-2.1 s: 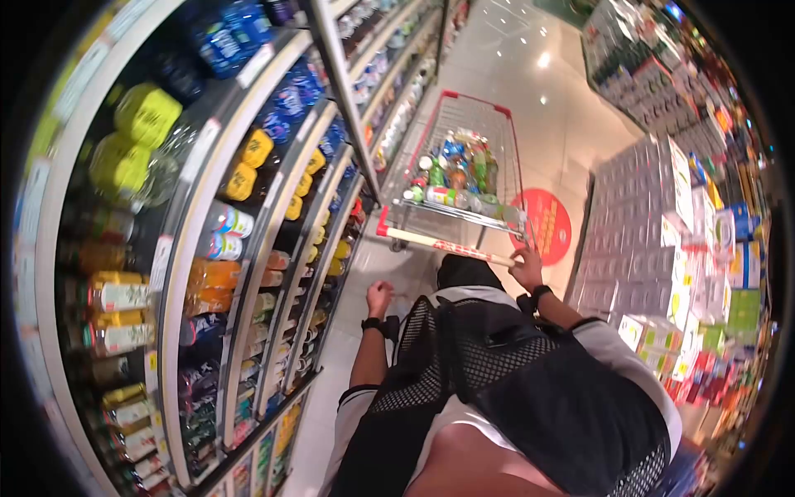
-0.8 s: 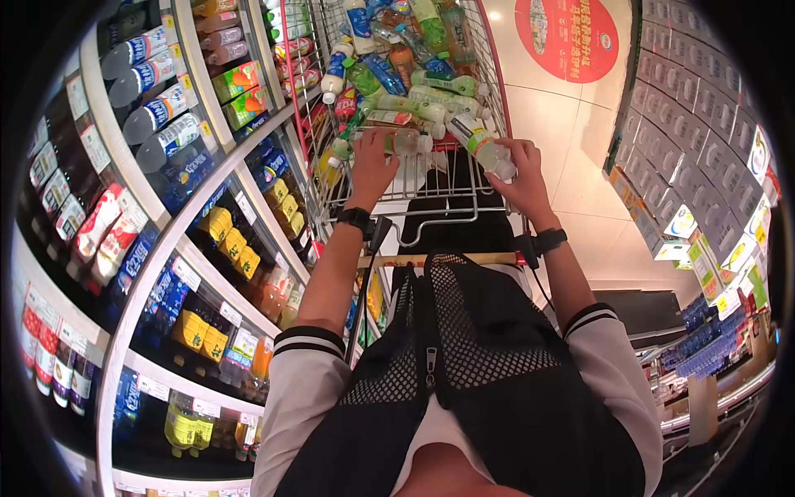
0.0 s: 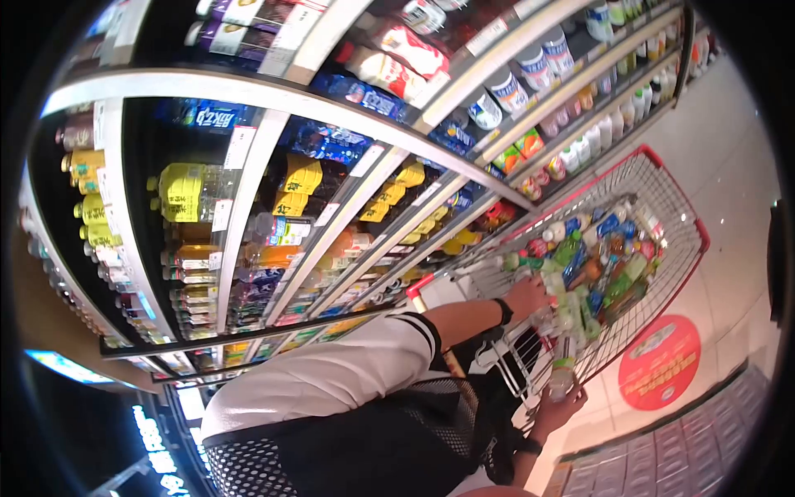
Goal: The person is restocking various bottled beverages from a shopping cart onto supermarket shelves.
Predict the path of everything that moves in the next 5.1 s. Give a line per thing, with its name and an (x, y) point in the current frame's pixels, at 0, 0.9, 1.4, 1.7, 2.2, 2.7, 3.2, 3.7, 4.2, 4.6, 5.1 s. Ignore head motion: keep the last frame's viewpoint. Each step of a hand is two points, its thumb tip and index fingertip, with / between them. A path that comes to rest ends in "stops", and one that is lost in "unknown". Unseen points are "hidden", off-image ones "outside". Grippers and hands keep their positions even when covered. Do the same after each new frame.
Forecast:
clear bottle with green and red label: (544, 318) (504, 285) (280, 316) (222, 313) (202, 260) (200, 240) (200, 248) (206, 245) stops
clear bottle with green and red label: (564, 367) (548, 372) (475, 382) (254, 334) (175, 296) (182, 272) (186, 257) (189, 259) (194, 256) stops
left hand: (534, 304)/(550, 301) (511, 314)/(509, 270) (283, 334)/(260, 304) (212, 331)/(192, 316) (193, 295)/(180, 289) (194, 275)/(182, 274) (208, 286)/(185, 282) (219, 286)/(198, 280) (223, 299)/(213, 293) (281, 325)/(279, 324) (364, 340)/(367, 337)
right hand: (549, 389)/(576, 375) (540, 383)/(564, 377) (473, 384)/(494, 391) (259, 349)/(243, 343) (181, 304)/(161, 293) (180, 282)/(166, 265) (191, 265)/(174, 258) (197, 268)/(174, 259) (202, 265)/(178, 256) (205, 262)/(181, 256) (211, 263)/(209, 263)

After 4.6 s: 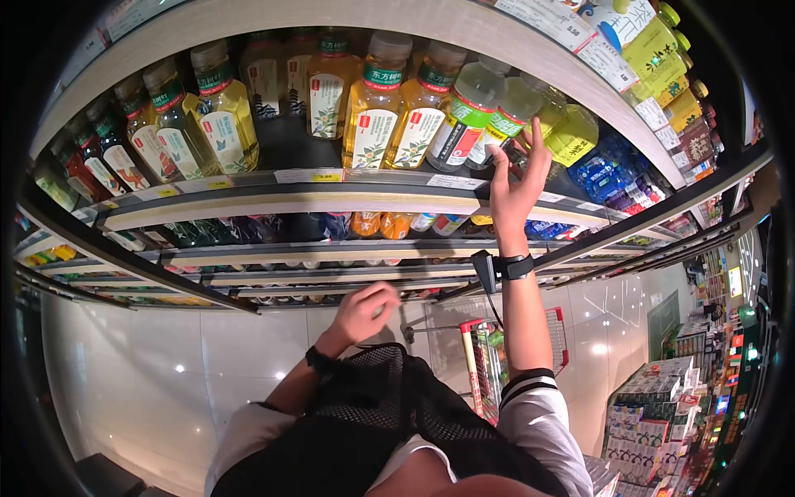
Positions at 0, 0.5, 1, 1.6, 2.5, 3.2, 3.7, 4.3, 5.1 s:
left hand: (392, 306)/(395, 303) (318, 351)/(313, 348) (310, 360)/(309, 364) (311, 357)/(310, 359) (309, 357)/(308, 359) (313, 367)/(310, 368) (387, 297)/(385, 299) (481, 323)/(474, 324) (515, 362)/(520, 359)
right hand: (494, 149)/(535, 118) (491, 159)/(492, 157) (494, 162)/(495, 160) (492, 165)/(493, 165) (492, 165)/(494, 164) (493, 355)/(507, 349) (484, 397)/(501, 392) (505, 406)/(505, 400) (537, 375)/(535, 376)

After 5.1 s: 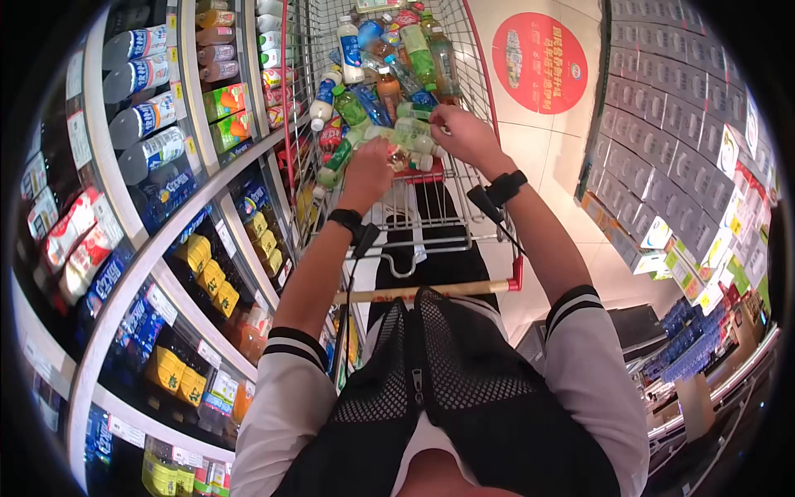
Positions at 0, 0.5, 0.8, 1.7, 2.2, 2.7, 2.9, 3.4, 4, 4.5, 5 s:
yellow tea bottle with white cap: (400, 158) (400, 164) (399, 163) (348, 147) (278, 147) (268, 142) (266, 157) (272, 160) (282, 215) (333, 399) (309, 492)
yellow tea bottle with white cap: (380, 3) (380, 3) (380, 3) (380, 3) (380, 3) (380, 3) (380, 3) (377, 8) (405, 119) (344, 386) outside
left hand: (388, 168)/(387, 145) (385, 170)/(389, 138) (381, 167)/(385, 139) (343, 167)/(324, 139) (291, 156)/(259, 148) (280, 140)/(254, 138) (280, 153)/(256, 147) (281, 154)/(247, 149) (291, 251)/(256, 244) (353, 423)/(322, 419) outside
right hand: (432, 128)/(438, 122) (425, 133)/(431, 127) (430, 130)/(432, 124) (431, 134)/(433, 131) (430, 133)/(432, 131) (396, 29)/(397, 16) (393, 10)/outside (390, 9)/outside (423, 157)/(430, 141) (369, 409)/(351, 395) outside

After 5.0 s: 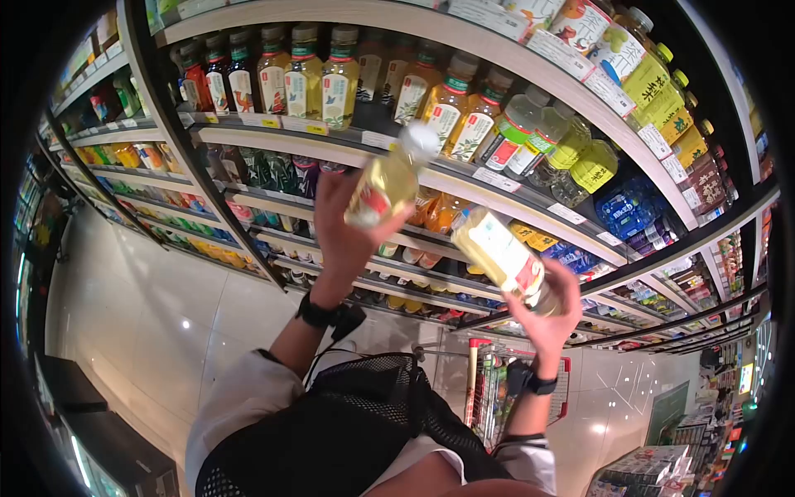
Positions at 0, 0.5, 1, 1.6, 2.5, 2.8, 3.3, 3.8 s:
yellow tea bottle with white cap: (388, 180) (385, 74) (384, 77) (399, 86) (388, 81) (389, 80) (386, 79) (380, 86)
yellow tea bottle with white cap: (507, 261) (454, 116) (451, 102) (430, 104) (417, 99) (418, 101) (414, 109) (413, 109)
left hand: (404, 211)/(376, 170) (380, 95)/(343, 67) (368, 100)/(339, 64) (376, 98)/(369, 60) (391, 89)/(360, 69) (390, 86)/(356, 65) (381, 86)/(354, 62) (373, 102)/(349, 69)
right hand: (509, 292)/(542, 261) (461, 144)/(485, 96) (446, 114)/(465, 81) (418, 76)/(441, 65) (393, 77)/(427, 49) (403, 76)/(430, 53) (400, 59)/(406, 43) (386, 53)/(395, 49)

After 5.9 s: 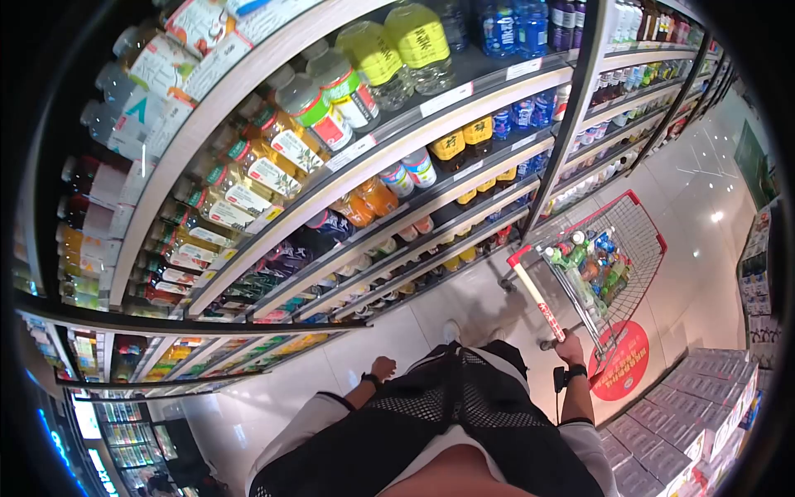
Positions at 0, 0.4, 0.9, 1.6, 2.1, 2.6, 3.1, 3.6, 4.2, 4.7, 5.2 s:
wire shopping cart with red trim: (591, 271) (600, 276) (579, 290) (522, 331) (503, 353) (455, 372) (414, 389) (398, 397) (408, 392) (400, 388) (399, 389)
left hand: (397, 365)/(396, 366) (424, 352)/(420, 354) (451, 340)/(451, 335) (375, 360)/(373, 358) (328, 421)/(330, 418) (312, 422)/(313, 420) (273, 389)/(275, 390) (280, 418)/(283, 415) (283, 422)/(285, 420) (283, 403)/(288, 406) (289, 377)/(294, 379)
right hand: (553, 342)/(558, 335) (553, 333)/(559, 335) (534, 356)/(541, 356) (468, 397)/(476, 395) (444, 413)/(454, 414) (391, 431)/(400, 432) (349, 441)/(357, 442) (329, 444)/(337, 447) (330, 452)/(336, 449) (329, 458)/(335, 457) (323, 459)/(329, 457)

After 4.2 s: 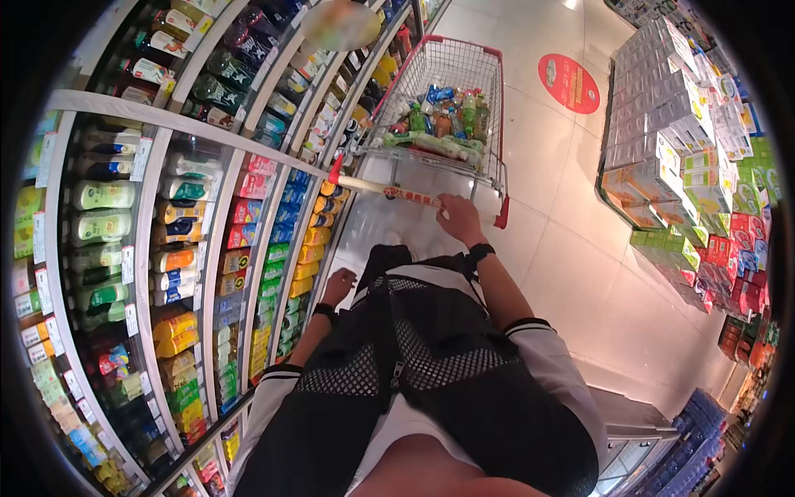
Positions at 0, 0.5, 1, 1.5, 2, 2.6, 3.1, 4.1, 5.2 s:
wire shopping cart with red trim: (441, 122) (432, 131) (429, 147) stops
pale green bottle with white cap: (435, 142) (435, 142) (435, 142) (435, 142) (435, 147) (437, 158) (359, 137) (97, 225) (89, 194)
pale green bottle with white cap: (463, 144) (463, 144) (463, 144) (463, 144) (449, 154) (449, 156) (421, 145) (96, 189) (99, 137)
left hand: (353, 274)/(354, 274) (335, 269)/(342, 270) (318, 193)/(325, 199) (351, 156)/(349, 155) (419, 155)/(422, 147) (426, 162)/(435, 149) (365, 145)/(348, 125) (107, 230)/(81, 240) (102, 196)/(83, 213)
right hand: (438, 212)/(439, 199) (444, 219)/(447, 212) (439, 235)/(443, 224) (448, 168)/(447, 166) (462, 170)/(466, 160) (459, 173)/(463, 163) (422, 149)/(436, 133) (100, 222)/(72, 211) (90, 172)/(85, 153)

